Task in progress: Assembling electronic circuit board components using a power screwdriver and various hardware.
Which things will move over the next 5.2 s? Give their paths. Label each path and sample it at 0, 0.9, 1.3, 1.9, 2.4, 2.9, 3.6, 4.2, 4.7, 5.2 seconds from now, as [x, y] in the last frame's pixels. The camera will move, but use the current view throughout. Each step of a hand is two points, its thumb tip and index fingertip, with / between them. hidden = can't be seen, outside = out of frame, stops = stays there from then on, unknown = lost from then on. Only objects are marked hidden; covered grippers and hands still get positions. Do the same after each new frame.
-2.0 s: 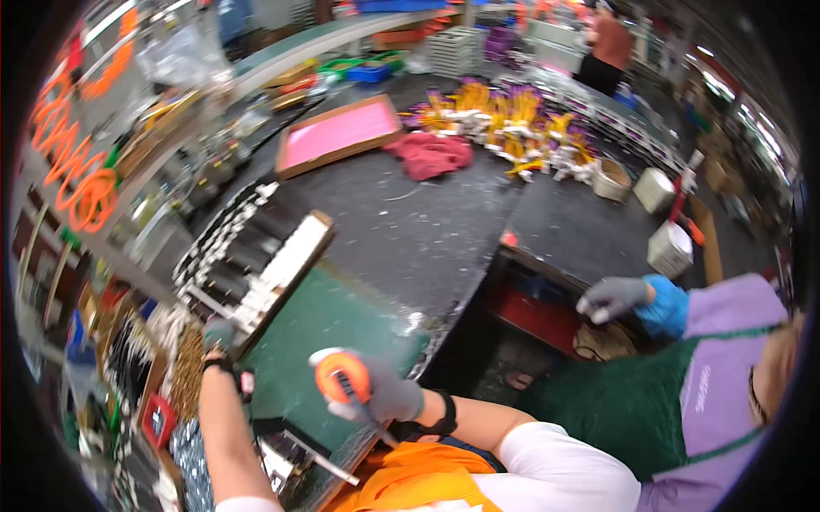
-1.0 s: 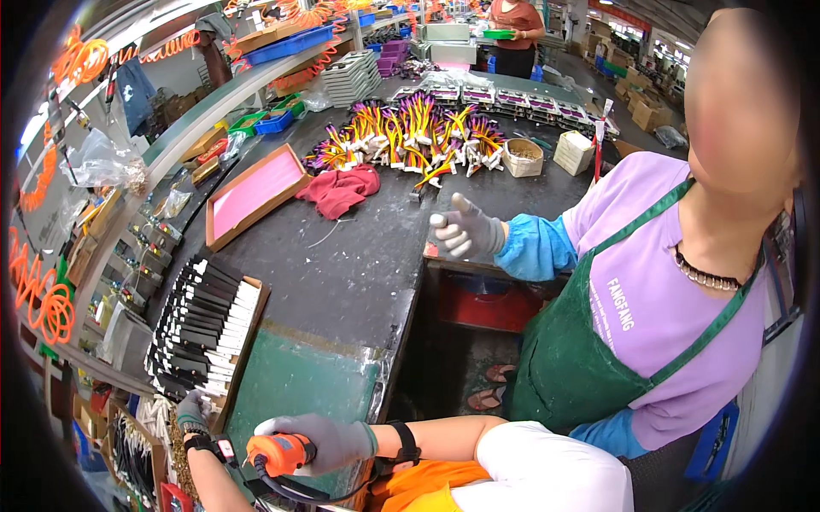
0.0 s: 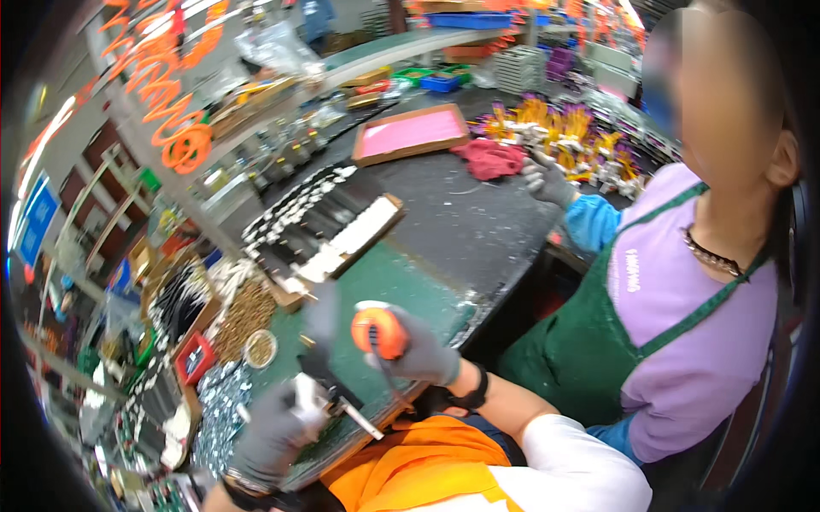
orange and black power screwdriver: [379, 333] [312, 349] [328, 324] [257, 355] [266, 308] [248, 308] [229, 339] [242, 354] [263, 346] [249, 313]
black plate with white strip: [316, 335] [278, 424] [280, 426] [294, 416] [305, 397] [312, 395] stops
left hand: [315, 410]/[316, 393] [326, 440]/[344, 446] [326, 439]/[343, 440] [328, 450]/[339, 457] [373, 432]/[370, 416] [378, 426]/[374, 408] [347, 409]/[379, 403] [350, 408]/[383, 406] [347, 406]/[380, 408] [325, 446]/[346, 440]
right hand: [369, 357]/[362, 308] [315, 367]/[278, 261] [327, 324]/[289, 274] [261, 378]/[232, 299] [257, 325]/[244, 268] [240, 344]/[222, 298] [228, 376]/[215, 316] [246, 402]/[234, 346] [261, 396]/[239, 351] [243, 344]/[223, 298]

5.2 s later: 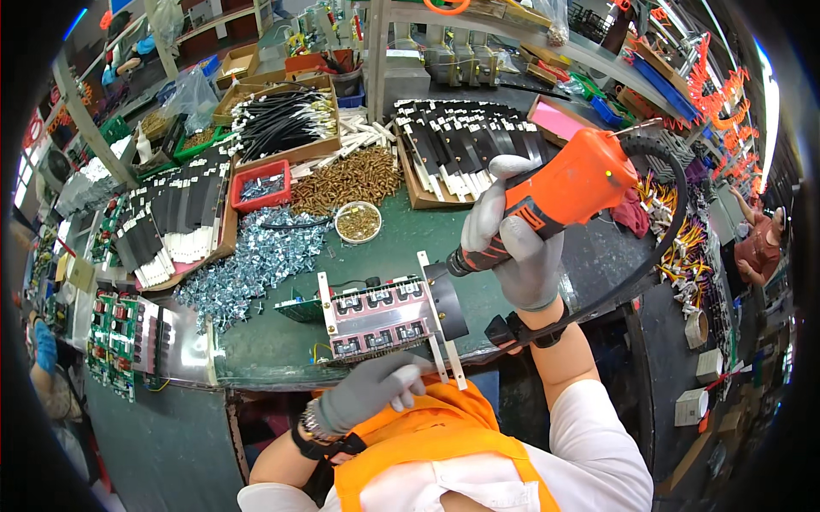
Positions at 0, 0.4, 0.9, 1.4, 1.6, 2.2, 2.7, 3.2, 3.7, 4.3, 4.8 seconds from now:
orange and black power screwdriver: [545, 205] [522, 184] [498, 183] [652, 340] [651, 318] [626, 294] [659, 298] [614, 316] [534, 287] [528, 245] [575, 212]
small brass screw: hidden hidden hidden hidden hidden hidden hidden [362, 331] [334, 323] [348, 311] [382, 254]
left hand: [408, 368]/[424, 369] [293, 320]/[286, 296] [299, 312]/[294, 291] [345, 229]/[359, 209] [346, 229]/[358, 227] [356, 225]/[356, 219] [343, 185]/[339, 182] [370, 338]/[372, 325] [335, 331]/[342, 319] [345, 315]/[347, 303] [272, 186]/[276, 174]
right hand: [499, 227]/[501, 163] [476, 213]/[473, 169] [461, 202]/[458, 157] [655, 365]/[670, 258] [668, 342]/[674, 252] [600, 319]/[603, 248] [636, 330]/[641, 254] [658, 348]/[661, 248] [603, 329]/[604, 212] [597, 288]/[582, 179] [634, 205]/[618, 147]

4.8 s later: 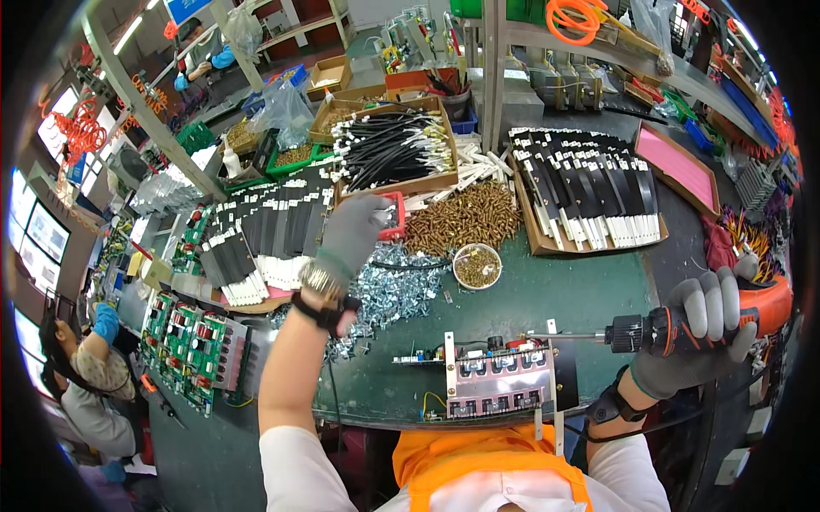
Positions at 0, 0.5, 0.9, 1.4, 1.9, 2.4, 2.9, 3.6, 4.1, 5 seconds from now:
orange and black power screwdriver: [705, 321] [705, 329] [728, 337] [707, 350] [721, 330] [710, 335] [715, 364] [646, 398] [630, 391] [609, 381]
black cable with white ends: hidden hidden hidden hidden hidden [396, 141] [385, 120] [372, 256] [366, 377] [386, 358]
small brass screw: [525, 337] [530, 335] [545, 307] [510, 315] [560, 283] [564, 298] [556, 325] [475, 414] hidden hidden
small silver metal clip: hidden hidden [429, 230] [470, 307] [556, 282] [560, 296] [553, 325] [472, 415] hidden hidden
left hand: [391, 225]/[395, 211] [372, 211]/[369, 214] [425, 225]/[423, 219] [461, 314]/[456, 304] [441, 209]/[442, 199] [408, 149]/[406, 148] [398, 119]/[394, 117] [438, 380]/[439, 377] [442, 388]/[452, 383] [435, 393]/[454, 389]
right hand: [750, 328]/[750, 257] [736, 343]/[739, 267] [754, 370]/[777, 282] [733, 389]/[758, 292] [748, 359]/[763, 279] [729, 346]/[742, 295] [737, 380]/[752, 317] [637, 423]/[637, 313] [590, 416]/[589, 313] [544, 408]/[542, 304]

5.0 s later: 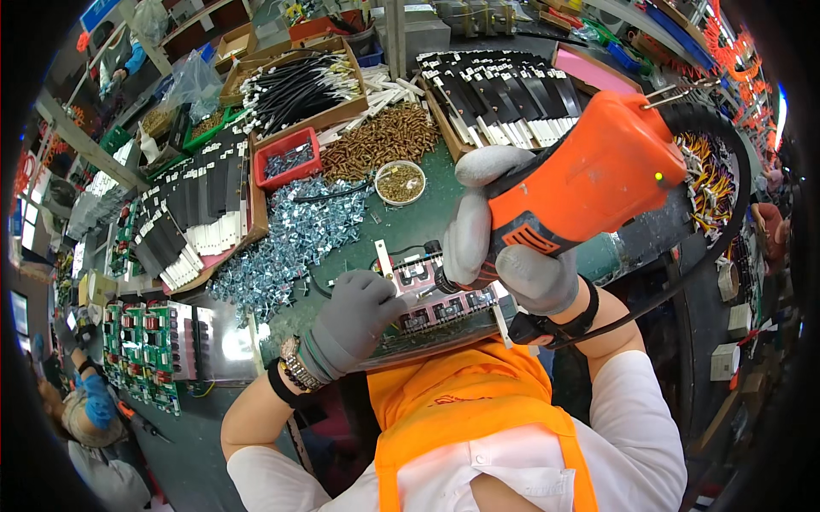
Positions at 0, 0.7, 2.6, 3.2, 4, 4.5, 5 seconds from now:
orange and black power screwdriver: [564, 198] [541, 225] [614, 196] [555, 227] stops
green circuit board with heatsink and white strips: [436, 293] [436, 293] [436, 293] [438, 276] [703, 381] [709, 416] [718, 414]
black plate with white strip: [516, 266] [516, 266] [516, 266] [526, 276] [731, 422] [711, 429] [740, 411]
black cable with white ends: [323, 291] [324, 303] [371, 313] hidden hidden hidden hidden
left hand: [384, 318]/[402, 307] [405, 312]/[406, 304] [388, 340]/[371, 309] [343, 332]/[357, 313] [566, 237]/[559, 224] [545, 242]/[529, 231] [545, 248]/[528, 229]
right hand: [497, 263]/[460, 154] [423, 314]/[411, 211] [578, 220]/[568, 155] [472, 292]/[471, 275] [718, 435]/[716, 429] [713, 443]/[710, 444] [708, 360]/[715, 380]

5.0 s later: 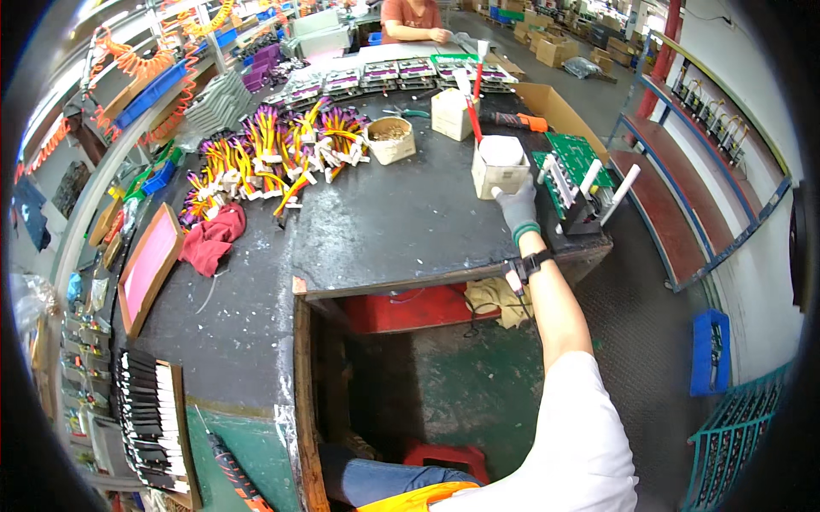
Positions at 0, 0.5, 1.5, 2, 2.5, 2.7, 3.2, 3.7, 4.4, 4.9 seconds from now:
orange and black power screwdriver: [237, 476] [237, 476] [237, 476] [237, 476] [241, 463] [231, 446] [218, 479] stops
small white box: [500, 166] [471, 140] hidden hidden hidden hidden hidden [417, 168] stops
right hand: [494, 191]/[528, 174] [473, 162]/[481, 149] [450, 180]/[439, 175] [271, 479]/[243, 469] [292, 494]/[267, 484] [288, 468]/[265, 468] outside outside outside outside

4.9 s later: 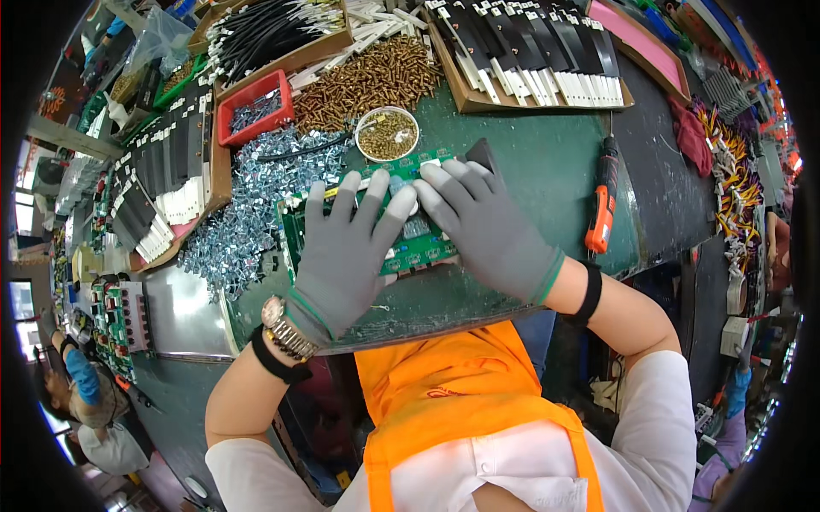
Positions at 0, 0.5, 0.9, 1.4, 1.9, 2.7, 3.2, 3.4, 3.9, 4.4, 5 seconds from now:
orange and black power screwdriver: [605, 197] [605, 197] [605, 197] [605, 197] [635, 223] [491, 377] [498, 399] [504, 401] [491, 387] [480, 382] [476, 389]
green circuit board with red capacitors: [391, 224] [401, 237] [395, 235] [391, 211] [391, 211] [391, 211] [391, 211] [391, 211] [391, 206] [391, 205] [390, 194]
left hand: [392, 278]/[409, 201] [388, 227]/[385, 138] [382, 230]/[384, 175] [252, 224]/[253, 208] [269, 256]/[266, 253] [368, 249]/[379, 221] [375, 262]/[385, 234] [394, 260]/[408, 234] [396, 279]/[433, 182] [404, 255]/[438, 180] [403, 240]/[434, 176]
right hand: [448, 251]/[424, 188] [416, 233]/[402, 148] [424, 235]/[411, 168] [568, 202]/[598, 155] [638, 252]/[631, 206] [490, 433]/[484, 357] [501, 445]/[479, 391] [510, 451]/[483, 399] [483, 432]/[488, 370] [472, 425]/[470, 371] [471, 430]/[468, 396]

